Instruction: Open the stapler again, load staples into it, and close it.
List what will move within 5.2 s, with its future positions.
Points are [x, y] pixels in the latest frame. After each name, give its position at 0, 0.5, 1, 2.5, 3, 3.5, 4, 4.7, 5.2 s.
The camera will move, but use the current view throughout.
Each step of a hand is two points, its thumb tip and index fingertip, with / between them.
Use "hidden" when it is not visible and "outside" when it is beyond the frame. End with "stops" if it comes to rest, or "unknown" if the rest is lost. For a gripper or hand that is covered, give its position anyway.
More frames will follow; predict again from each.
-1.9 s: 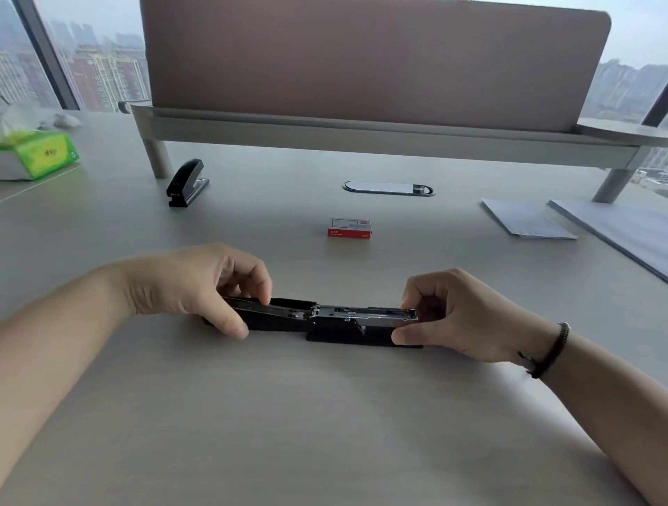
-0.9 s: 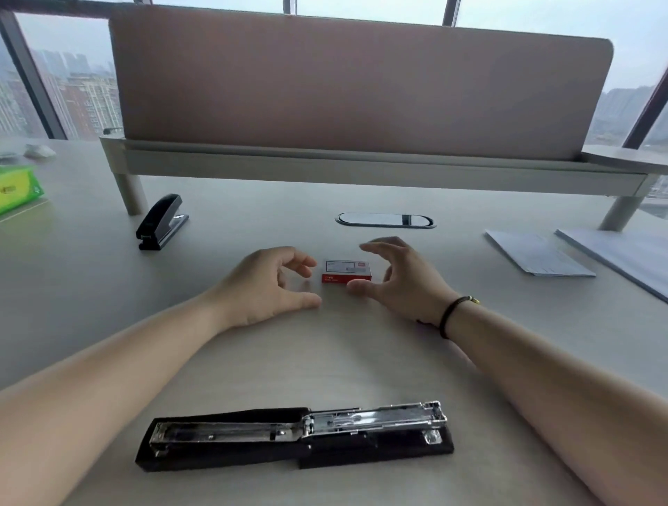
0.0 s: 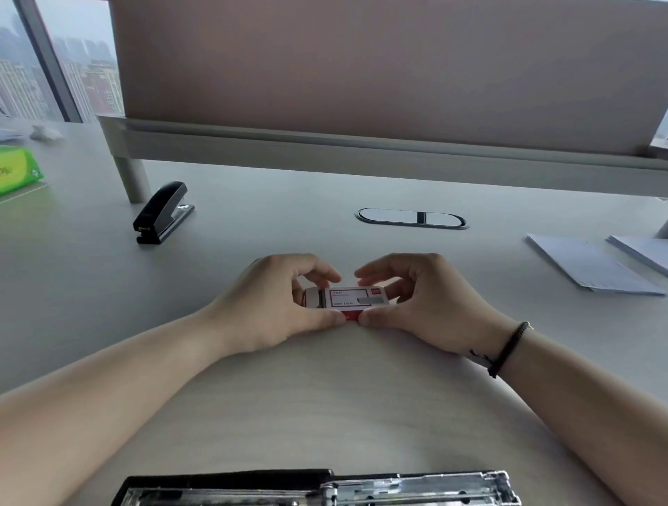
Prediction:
small strip of staples: hidden hidden [322, 291] [332, 281] [331, 282] [444, 345] [494, 466] [475, 446] [477, 447]
left hand: [345, 318]/[342, 280] [309, 294]/[319, 288] [318, 284]/[308, 297] [329, 274]/[321, 290] [327, 278]/[317, 293] [437, 349]/[428, 397] [498, 498]/outside [460, 436]/[451, 486] [478, 445]/[461, 484]
right hand: [359, 318]/[354, 279] [362, 313]/[360, 284] [360, 313]/[358, 288] [357, 318]/[357, 290] [357, 312]/[363, 279] [467, 410]/[488, 376] outside/[488, 461] [485, 472]/[485, 453] [472, 478]/[468, 453]

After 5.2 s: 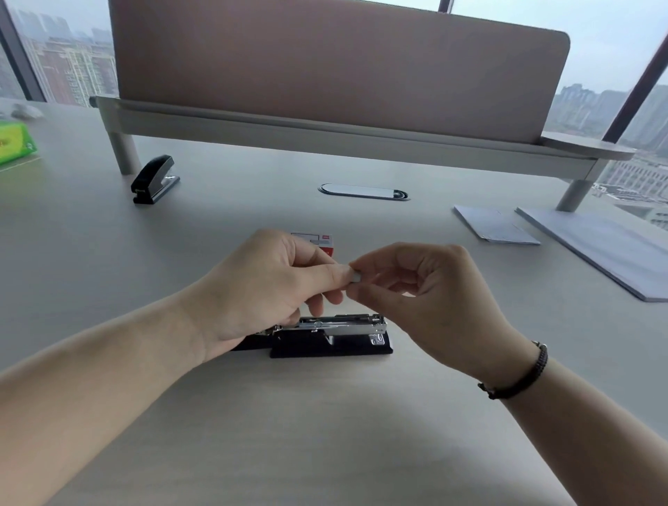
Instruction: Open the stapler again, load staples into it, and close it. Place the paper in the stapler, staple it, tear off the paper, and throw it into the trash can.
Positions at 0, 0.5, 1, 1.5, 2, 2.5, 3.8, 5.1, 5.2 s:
black stapler: [287, 338] [330, 347] [329, 346] [329, 345] [279, 335] [294, 308] [335, 312] hidden hidden
small strip of staples: [354, 276] [373, 315] [372, 319] hidden hidden hidden hidden hidden hidden
left hand: [354, 275]/[347, 297] [354, 332]/[345, 313] [348, 332]/[339, 320] [347, 332]/[335, 321] [274, 369]/[281, 332] [229, 305]/[246, 288] [333, 340]/[322, 317] [458, 217]/[463, 218] [467, 214]/[473, 216]
right hand: [351, 291]/[348, 278] [372, 325]/[368, 316] [373, 336]/[369, 322] [372, 342]/[367, 332] [352, 346]/[351, 323] [357, 330]/[369, 324] [376, 283]/[378, 309] [506, 229]/[495, 224] [512, 230]/[497, 223]

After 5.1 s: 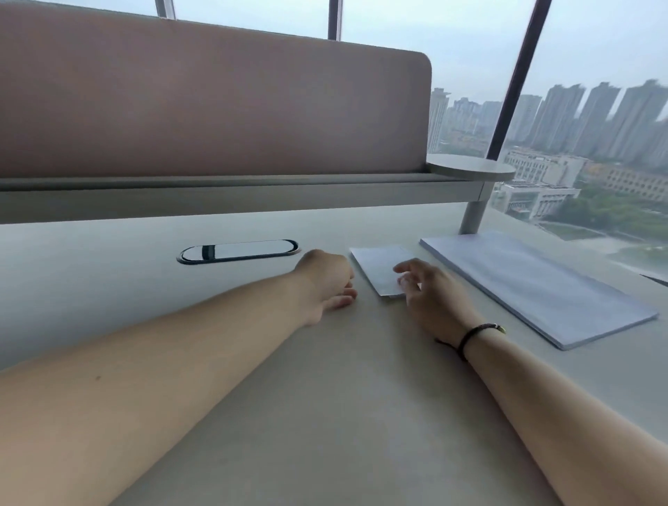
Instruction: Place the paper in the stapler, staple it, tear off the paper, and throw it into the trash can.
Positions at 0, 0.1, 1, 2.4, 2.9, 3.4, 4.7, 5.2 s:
small white sheet of paper: [382, 268] [382, 268] [395, 268] [347, 202] [92, 375] [208, 412] [188, 504] outside
left hand: [346, 278]/[351, 278] [357, 271]/[364, 273] [380, 245]/[381, 243] [322, 254]/[322, 237] unknown
right hand: [405, 279]/[394, 273] [413, 279]/[396, 271] [421, 286]/[402, 260] [388, 259]/[372, 254] [208, 429]/[166, 388] [266, 496]/[257, 427] outside/[193, 502] outside/[173, 504]

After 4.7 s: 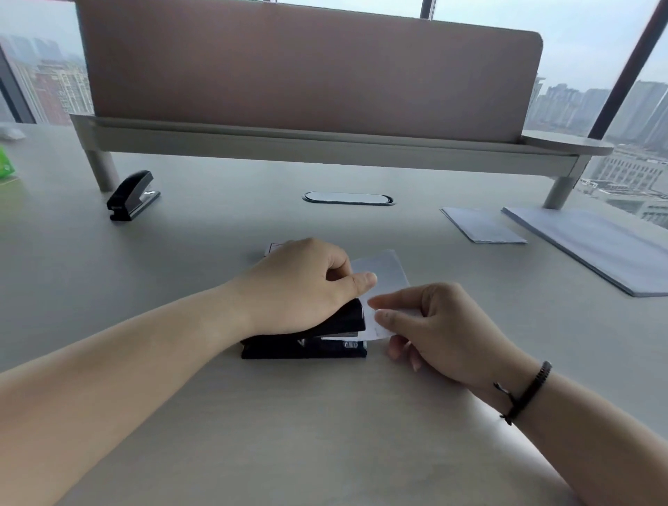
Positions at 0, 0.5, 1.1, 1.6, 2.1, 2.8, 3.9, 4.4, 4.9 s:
black stapler: [305, 338] [305, 340] [309, 344] [318, 352] [348, 352] [309, 333] stops
small white sheet of paper: [371, 292] [373, 295] [376, 296] [376, 292] [366, 287] [375, 279] [314, 274] [306, 327] [305, 340]
left hand: [374, 272]/[340, 297] [381, 276]/[338, 295] [372, 276]/[338, 301] [361, 283]/[343, 311] [361, 289]/[340, 309] [354, 226]/[317, 263] [301, 288]/[309, 290] [299, 309]/[325, 294] [290, 311]/[328, 303]
right hand: [376, 310]/[365, 301] [374, 325]/[355, 299] [371, 324]/[356, 299] [376, 322]/[366, 308] [369, 331]/[369, 315] [390, 325]/[392, 306] [303, 299]/[304, 262] [315, 298]/[324, 333] [312, 303]/[319, 330]

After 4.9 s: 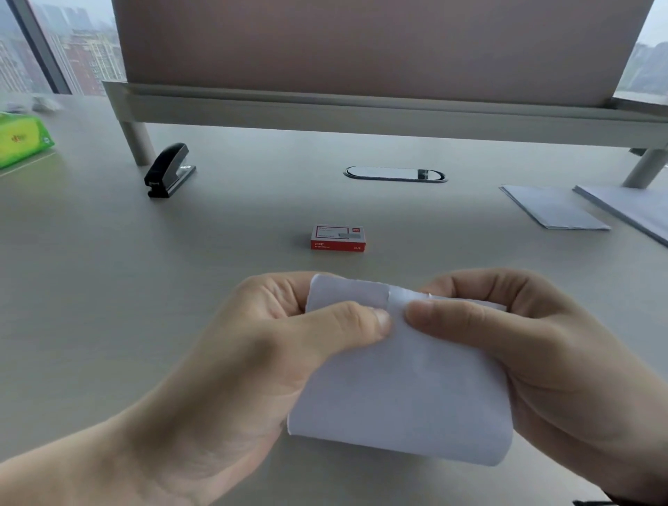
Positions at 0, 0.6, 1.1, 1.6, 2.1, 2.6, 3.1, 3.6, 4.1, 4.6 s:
small white sheet of paper: [402, 370] [393, 382] [433, 384] hidden [486, 225] [552, 175] [568, 184] outside hidden outside
left hand: [382, 331]/[426, 320] [384, 337]/[398, 339] [390, 315]/[403, 322] [444, 246]/[439, 220] [409, 269]/[435, 273] [473, 205]/[486, 208] [521, 222]/[517, 228] outside unknown
right hand: [413, 324]/[418, 357] [404, 333]/[420, 365] [436, 305]/[461, 316] outside/[583, 224] [500, 284]/[510, 257] [542, 227]/[541, 224] [575, 229]/[574, 222] outside unknown

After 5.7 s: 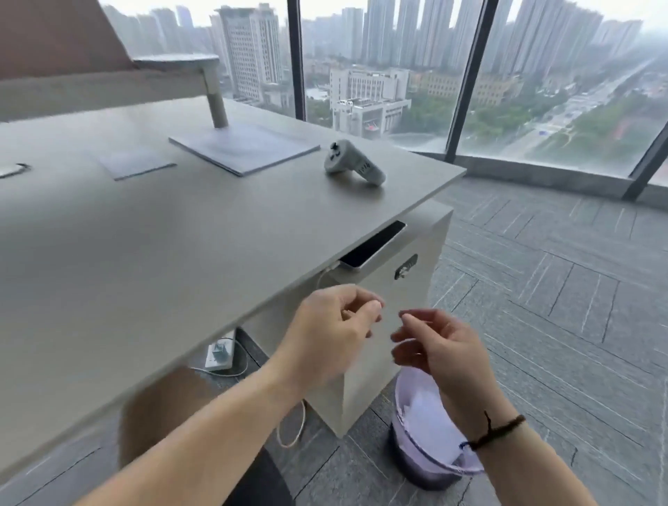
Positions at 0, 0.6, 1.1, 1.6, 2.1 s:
left hand: [376, 303]/[385, 309] outside outside outside outside
right hand: [404, 319]/[397, 320] outside outside outside outside

